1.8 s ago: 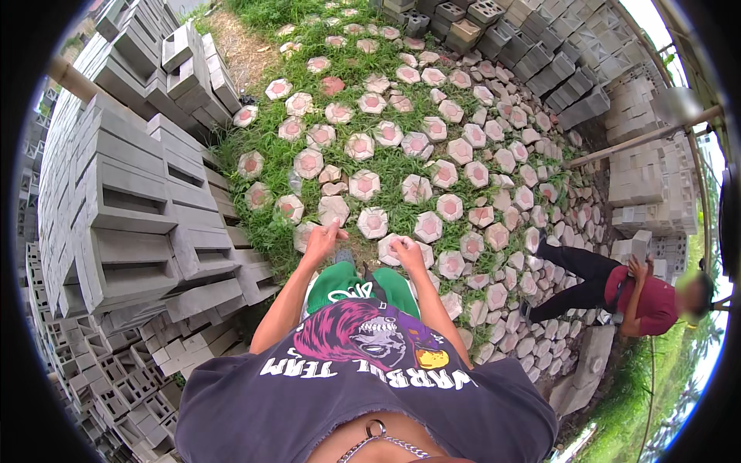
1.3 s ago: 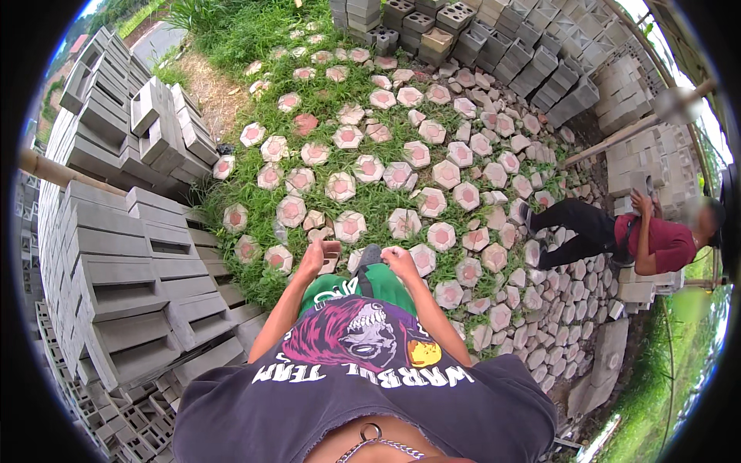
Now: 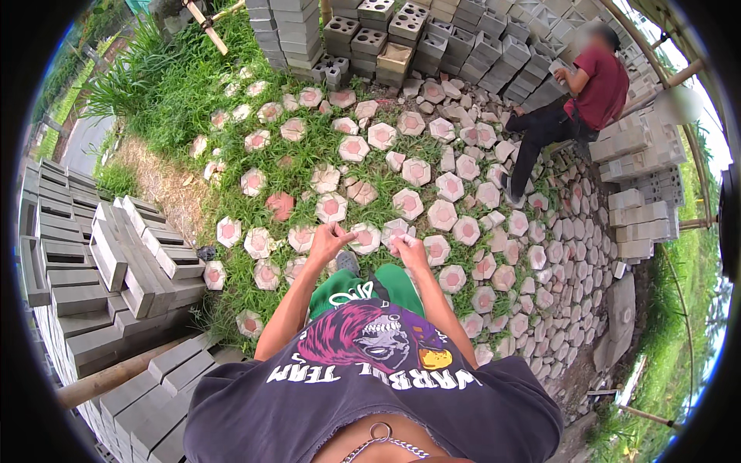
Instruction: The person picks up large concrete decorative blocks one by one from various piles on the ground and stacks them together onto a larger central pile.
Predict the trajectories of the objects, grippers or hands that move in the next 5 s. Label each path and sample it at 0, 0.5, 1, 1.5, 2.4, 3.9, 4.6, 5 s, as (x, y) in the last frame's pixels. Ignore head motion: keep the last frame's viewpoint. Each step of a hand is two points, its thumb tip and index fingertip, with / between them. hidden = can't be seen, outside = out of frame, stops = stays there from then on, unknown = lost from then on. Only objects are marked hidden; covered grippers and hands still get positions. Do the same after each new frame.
square concrete block with stepped recess: (462, 41) (462, 41) (462, 41) (462, 41) (462, 41) (462, 41) (462, 41) (488, 51)
left hand: (356, 237)/(340, 241) (358, 199)/(343, 213) (356, 137)/(360, 140) (380, 91)/(375, 96) (415, 59)/(408, 64) (452, 26)/(446, 30) (480, 46)/(467, 48) (482, 50)/(470, 52)
right hand: (394, 238)/(392, 244) (398, 199)/(397, 217) (409, 146)/(407, 145) (421, 113)/(421, 113) (441, 81)/(439, 85) (486, 51)/(483, 56) (498, 58)/(501, 68) (494, 57)/(496, 69)

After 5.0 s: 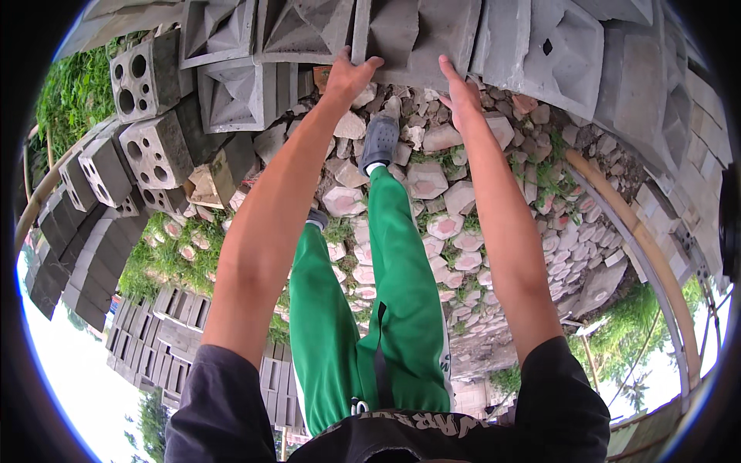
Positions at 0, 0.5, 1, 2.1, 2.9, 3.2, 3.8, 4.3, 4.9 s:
square concrete block with stepped recess: (415, 35) (410, 36) (406, 61) (412, 82) (335, 302) (301, 383) (256, 416) (221, 408) (224, 401)
left hand: (381, 61)/(349, 51) (369, 64)/(349, 51) (364, 93)/(345, 73) (373, 89)/(365, 96) (313, 329)/(314, 297) (274, 366)/(284, 353) (261, 408)/(261, 389) (240, 409)/(233, 390) (250, 406)/(243, 388)
right hand: (441, 60)/(453, 77) (440, 57)/(453, 77) (434, 87)/(441, 88) (458, 86)/(451, 88) (381, 239)/(370, 239) (314, 352)/(314, 325) (221, 413)/(227, 387) (183, 393)/(195, 379) (191, 383)/(204, 374)

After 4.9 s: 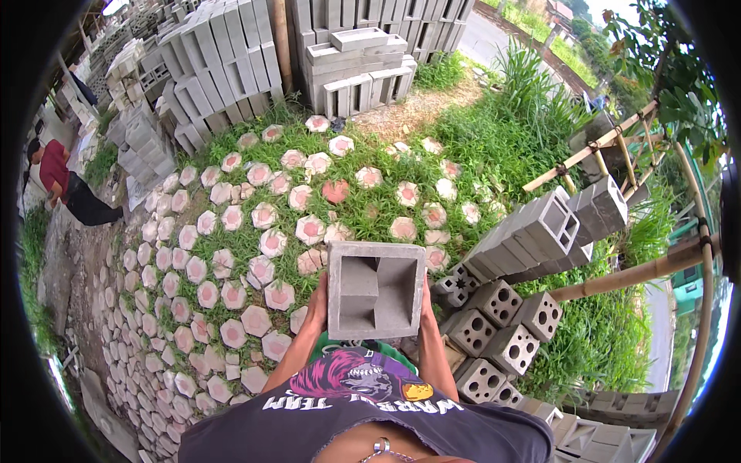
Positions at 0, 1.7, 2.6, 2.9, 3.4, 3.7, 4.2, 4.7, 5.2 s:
square concrete block with stepped recess: (375, 291) (157, 136) (108, 136) (103, 130) (99, 127) (96, 137) (109, 154) (114, 151) (117, 148)
left hand: (320, 273)/(340, 279) (151, 175)/(165, 172) (103, 164)/(113, 163) (98, 157)/(107, 154) (94, 142)/(103, 141) (96, 148)/(103, 154) (110, 170)/(113, 179) (114, 163)/(114, 169) (115, 155)/(114, 162)
right hand: (425, 269)/(402, 266) (177, 120)/(179, 139) (126, 128)/(127, 142) (120, 122)/(121, 135) (116, 121)/(119, 130) (112, 135)/(114, 146) (120, 153)/(125, 163) (134, 153)/(133, 163) (134, 159)/(136, 164)

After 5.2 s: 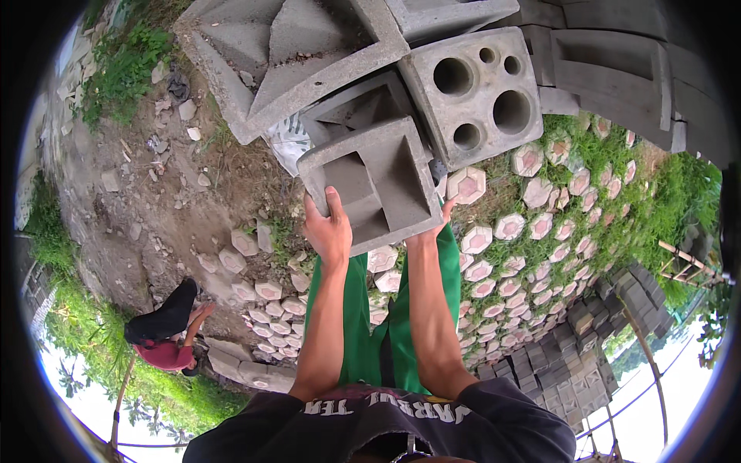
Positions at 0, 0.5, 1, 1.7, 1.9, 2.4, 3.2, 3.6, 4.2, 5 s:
square concrete block with stepped recess: (370, 185) (358, 155) (362, 141) (409, 171) (409, 171) hidden hidden hidden hidden hidden
left hand: (333, 188)/(320, 192) (324, 169)/(317, 171) (327, 152)/(320, 151) (399, 254)/(387, 255) (473, 269)/(471, 260) (603, 279)/(609, 269) (623, 328)/(612, 322) (614, 339)/(607, 341) (595, 362)/(594, 363) (559, 395)/(561, 392)
right hand: (459, 199)/(425, 177) (465, 179)/(430, 149) (470, 170)/(443, 134) (450, 204)/(430, 198) (519, 279)/(513, 269) (580, 313)/(573, 313) (599, 351)/(601, 347) (587, 368)/(589, 366) (575, 380)/(576, 379) (548, 399)/(549, 396)

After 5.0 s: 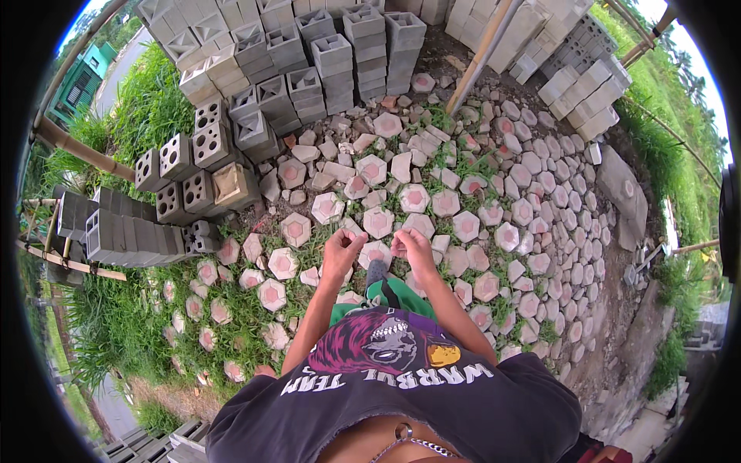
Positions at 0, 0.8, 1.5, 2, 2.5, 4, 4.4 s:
square concrete block with central wedge: (364, 21) (364, 21) hidden hidden (364, 29) (385, 64) (373, 97)
left hand: (364, 238)/(357, 245) (399, 135)/(393, 148) (383, 85)/(382, 92) (347, 31)/(342, 39) (353, 34)/(347, 42) (377, 85)/(385, 86) (381, 122)/(378, 124)
right hand: (402, 235)/(398, 240) (435, 130)/(431, 132) (437, 72)/(433, 76) (408, 32)/(407, 36) (374, 26)/(379, 29) (393, 46)/(382, 53) (372, 72)/(358, 84)

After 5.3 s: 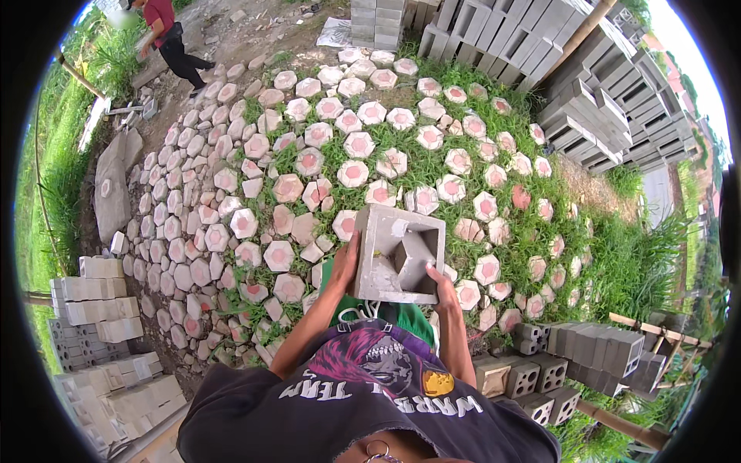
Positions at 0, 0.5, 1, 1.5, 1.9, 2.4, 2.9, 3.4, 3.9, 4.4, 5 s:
square concrete block with central wedge: (399, 256) (397, 155) (384, 81) (380, 34) (380, 17) outside outside outside outside stops
left hand: (354, 232)/(360, 243) (354, 135)/(364, 160) (347, 70)/(356, 93) (348, 29)/(359, 44) (350, 12)/(361, 25) outside/(343, 2) outside outside outside stops
right hand: (429, 265)/(424, 264) (420, 166)/(419, 164) (406, 86)/(406, 88) (399, 32)/(397, 36) (397, 16)/(396, 20) outside outside outside outside stops

